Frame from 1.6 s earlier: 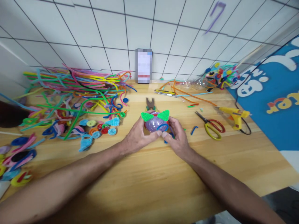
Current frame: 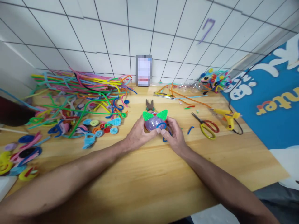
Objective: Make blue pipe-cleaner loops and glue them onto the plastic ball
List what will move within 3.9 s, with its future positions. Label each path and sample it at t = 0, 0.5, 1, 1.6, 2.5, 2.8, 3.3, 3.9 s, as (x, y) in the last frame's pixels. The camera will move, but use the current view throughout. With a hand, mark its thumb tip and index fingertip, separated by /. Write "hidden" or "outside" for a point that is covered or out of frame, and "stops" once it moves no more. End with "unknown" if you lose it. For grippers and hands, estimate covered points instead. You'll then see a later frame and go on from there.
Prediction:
left hand: (161, 130)/(156, 114) (161, 129)/(156, 115) (160, 129)/(155, 114) (159, 129)/(154, 114) (157, 132)/(153, 116) (156, 129)/(152, 116) stops
right hand: (161, 130)/(162, 118) (160, 131)/(162, 118) (161, 130)/(161, 118) (159, 131)/(162, 118) (156, 135)/(161, 119) (153, 134)/(159, 117) (152, 132)/(158, 116) (155, 131)/(161, 118)

